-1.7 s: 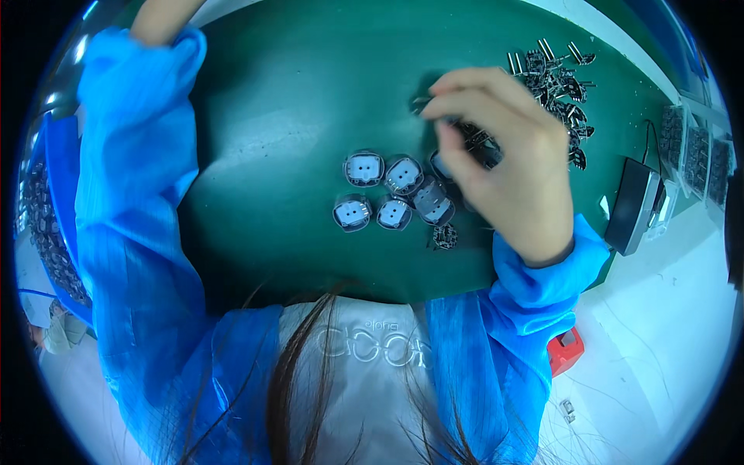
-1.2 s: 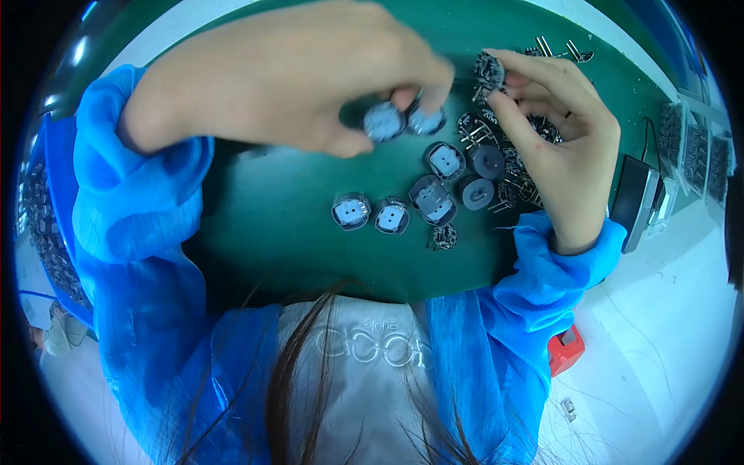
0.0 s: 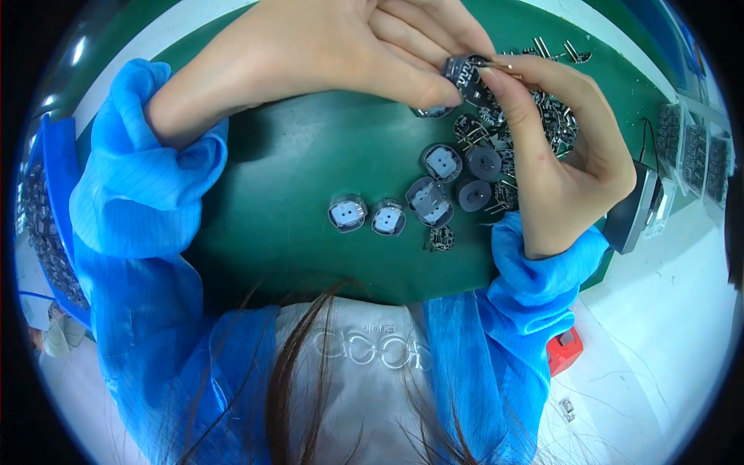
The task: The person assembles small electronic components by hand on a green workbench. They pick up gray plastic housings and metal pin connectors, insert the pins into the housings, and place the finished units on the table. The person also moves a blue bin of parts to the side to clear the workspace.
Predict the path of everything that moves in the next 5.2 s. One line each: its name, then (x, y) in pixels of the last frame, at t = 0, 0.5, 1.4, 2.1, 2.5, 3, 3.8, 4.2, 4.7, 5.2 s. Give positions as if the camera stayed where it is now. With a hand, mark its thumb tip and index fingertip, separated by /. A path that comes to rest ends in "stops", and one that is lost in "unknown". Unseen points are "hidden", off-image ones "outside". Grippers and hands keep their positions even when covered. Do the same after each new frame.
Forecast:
gray plastic housing: (464, 74) (448, 91) hidden hidden hidden outside stops
gray plastic housing: (431, 108) (431, 108) (431, 108) (427, 73) (454, 72) (468, 77) (465, 85) (485, 85) (465, 80) (502, 55)
metal pin connector: (478, 80) (462, 98) hidden hidden hidden outside stops
metal pin connector: hidden hidden hidden (544, 75) (517, 90) (541, 78) (498, 85) (612, 88) (489, 81) (520, 57)
left hand: (447, 113)/(478, 65) (429, 121)/(456, 76) outside (420, 100)/(447, 64) (434, 94)/(455, 61) (440, 105)/(458, 68) (441, 118)/(452, 80) (452, 124)/(465, 78) (440, 119)/(451, 83) (442, 78)/(465, 60)
right hand: (502, 80)/(507, 57) (484, 82)/(490, 69) (496, 75)/(495, 35) (523, 73)/(517, 30) (502, 79)/(496, 43) (487, 79)/(495, 61) (483, 84)/(489, 71) (501, 83)/(517, 68) (477, 87)/(482, 69) (471, 83)/(478, 21)

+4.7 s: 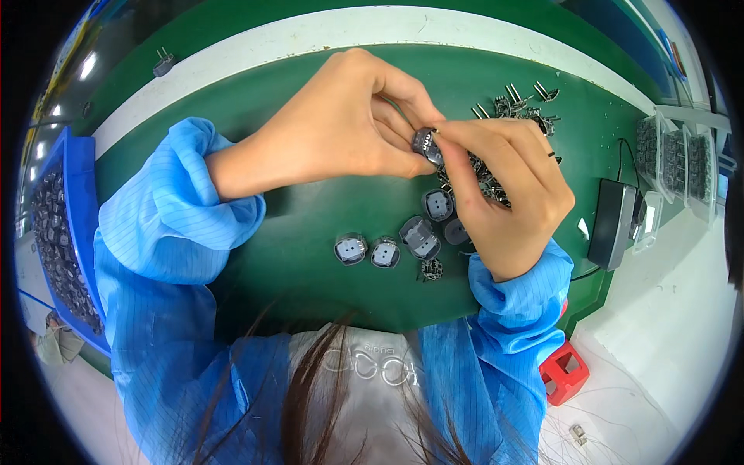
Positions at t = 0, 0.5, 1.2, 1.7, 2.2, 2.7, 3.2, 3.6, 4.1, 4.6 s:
gray plastic housing: (425, 143) (443, 125) hidden hidden hidden hidden (213, 17) stops
gray plastic housing: (416, 232) (416, 232) (416, 232) (419, 235) (424, 98) (453, 123) (434, 133) (432, 133) (440, 131) (441, 124)
metal pin connector: (434, 146) (450, 130) hidden hidden hidden hidden (213, 16) stops
metal pin connector: hidden hidden hidden (488, 140) (466, 149) (480, 159) (453, 145) (448, 146) (450, 131) (439, 129)
left hand: (422, 167)/(431, 136) (421, 134)/(440, 116) outside (399, 246)/(422, 218) (421, 122)/(416, 102) (432, 138)/(461, 102) (425, 162)/(445, 114) (417, 154)/(425, 115) (428, 157)/(441, 120) (411, 136)/(432, 118)
right hand: (451, 138)/(451, 124) (445, 136)/(448, 84) (484, 135)/(483, 114) (489, 132)/(486, 113) (469, 144)/(452, 118) (464, 148)/(458, 115) (460, 133)/(470, 119) (457, 131)/(470, 119) (457, 127)/(470, 117) (438, 134)/(438, 87)

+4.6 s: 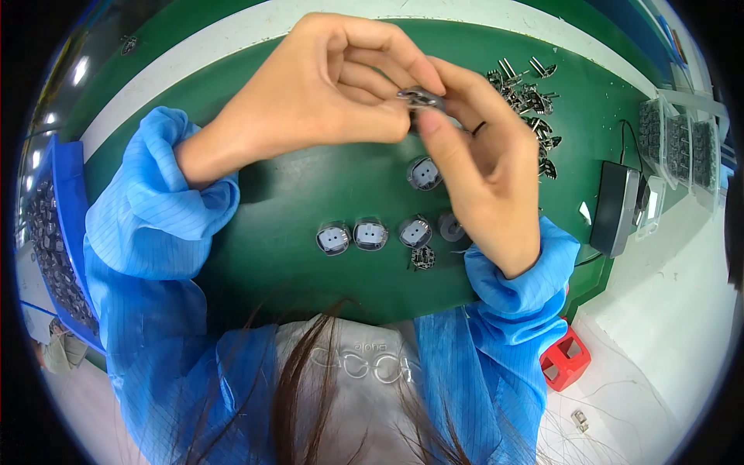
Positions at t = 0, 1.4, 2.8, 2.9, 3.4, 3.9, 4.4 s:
gray plastic housing: (422, 98) hidden hidden (127, 49) stops
gray plastic housing: (424, 174) (412, 169) (415, 120) (415, 121) (423, 104) hidden hidden
gray plastic housing: (415, 231) (416, 218) (413, 205) stops
metal pin connector: (418, 102) hidden hidden (127, 47) stops
metal pin connector: hidden (519, 94) (427, 125) (427, 126) (427, 120) hidden hidden
left hand: (393, 114)/(416, 94) (407, 211)/(420, 195) (396, 140)/(414, 102) (396, 142)/(413, 105) (392, 122)/(407, 95) outside (392, 233)/(416, 213)
right hand: (422, 111)/(422, 60) (525, 89)/(520, 62) (446, 117)/(451, 103) (444, 118)/(448, 105) (439, 116)/(431, 77) (442, 140)/(445, 106) (492, 96)/(479, 62)

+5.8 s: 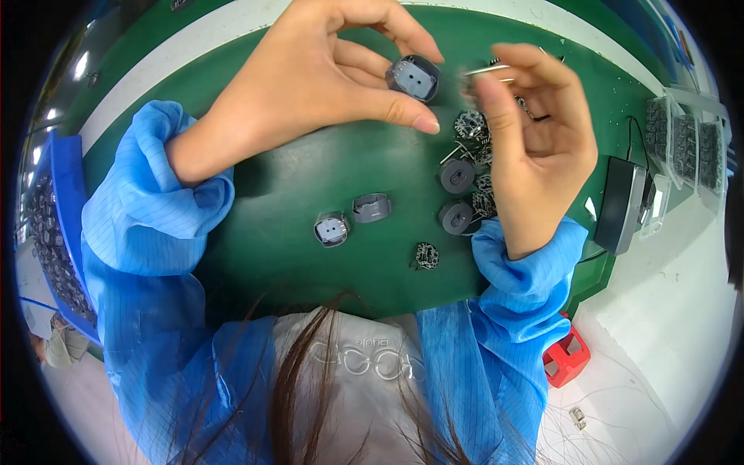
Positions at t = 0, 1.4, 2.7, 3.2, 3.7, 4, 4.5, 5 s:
gray plastic housing: (414, 78) (420, 78) hidden hidden (140, 28) stops
gray plastic housing: (331, 229) (331, 229) (400, 112) (411, 88) (415, 95) (414, 92) (414, 92) hidden
metal pin connector: (473, 85) (428, 93) hidden hidden (139, 26) stops
metal pin connector: hidden hidden (469, 90) (435, 94) (425, 102) (426, 97) (420, 112) hidden
left hand: (411, 117)/(419, 54) (383, 99)/(410, 66) (403, 141)/(418, 119) (409, 115)/(448, 71) (410, 126)/(415, 80) (413, 119)/(411, 82) (404, 113)/(406, 70) outside
right hand: (473, 83)/(490, 49) (422, 97)/(417, 35) (478, 86)/(476, 66) (442, 91)/(446, 71) (436, 94)/(449, 79) (443, 92)/(455, 81) (427, 105)/(423, 55) (528, 58)/(534, 58)

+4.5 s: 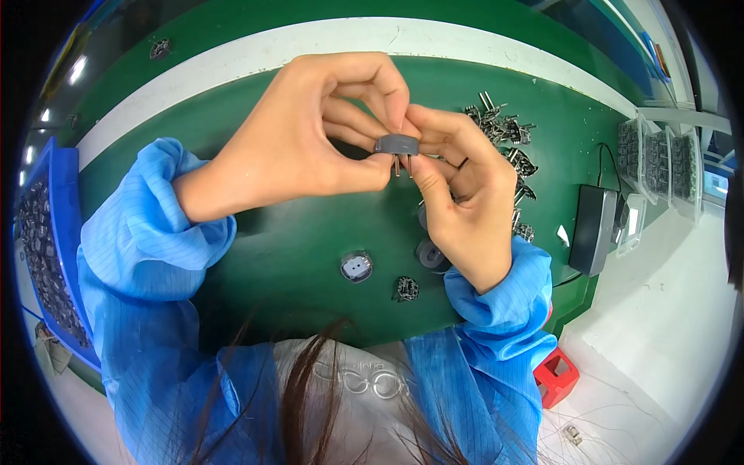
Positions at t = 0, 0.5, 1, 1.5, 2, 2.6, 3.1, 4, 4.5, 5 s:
gray plastic housing: (396, 145) hidden hidden hidden hidden hidden (159, 50) stops
gray plastic housing: (356, 266) (356, 266) (369, 230) (371, 85) (401, 134) (404, 137) (400, 146) hidden hidden hidden
gray plastic housing: (424, 216) (424, 216) (424, 216) (424, 216) (424, 216) (424, 216) (424, 216) (424, 216) (417, 171) (410, 128)
metal pin connector: (401, 160) hidden hidden hidden hidden hidden (159, 47) stops
metal pin connector: hidden hidden (520, 113) (435, 138) (413, 139) (414, 140) (409, 148) hidden hidden hidden
metal pin connector: hidden hidden hidden hidden hidden hidden hidden hidden (540, 129) (484, 128)
left hand: (387, 162)/(390, 123) outside (358, 246)/(388, 227) (366, 111)/(378, 80) (390, 159)/(414, 118) (389, 153)/(412, 119) (393, 160)/(411, 130) outside (393, 204)/(435, 201) (398, 132)/(396, 119)
right hand: (407, 153)/(405, 108) (501, 102)/(507, 100) (527, 108)/(519, 75) (446, 127)/(447, 107) (418, 131)/(424, 118) (425, 131)/(435, 120) (424, 139)/(432, 132) (515, 115)/(520, 91) (534, 128)/(532, 102) (467, 137)/(464, 107)

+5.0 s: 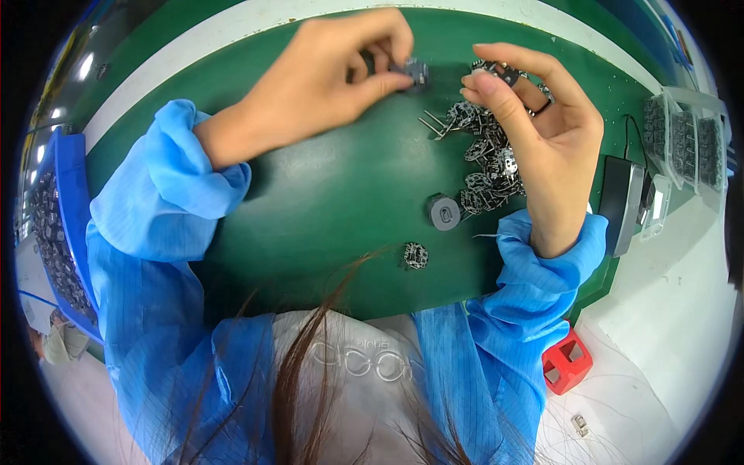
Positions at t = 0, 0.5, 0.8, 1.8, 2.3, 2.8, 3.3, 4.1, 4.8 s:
gray plastic housing: (410, 76) (416, 82) (400, 97) (409, 90) hidden hidden hidden outside outside
gray plastic housing: (443, 212) (443, 212) (443, 212) (443, 212) (443, 212) (443, 212) (426, 109) (416, 86) (421, 95)
metal pin connector: (494, 74) (439, 89) (406, 115) (413, 103) hidden hidden hidden outside outside
metal pin connector: hidden hidden (539, 91) (539, 91) (545, 85) (550, 82) (493, 87) (442, 94) (433, 102)
left hand: (402, 84)/(398, 71) (402, 116)/(421, 66) (403, 130)/(395, 78) (389, 113)/(398, 86) outside (404, 140)/(443, 133) (430, 131)/(420, 114) (422, 120)/(432, 67) (415, 126)/(443, 81)
right hand: (475, 84)/(470, 53) (442, 92)/(447, 69) (423, 109)/(428, 90) (414, 102)/(414, 58) (546, 78)/(534, 41) (566, 80)/(563, 67) (499, 77)/(497, 62) (451, 82)/(459, 65) (448, 86)/(457, 79)

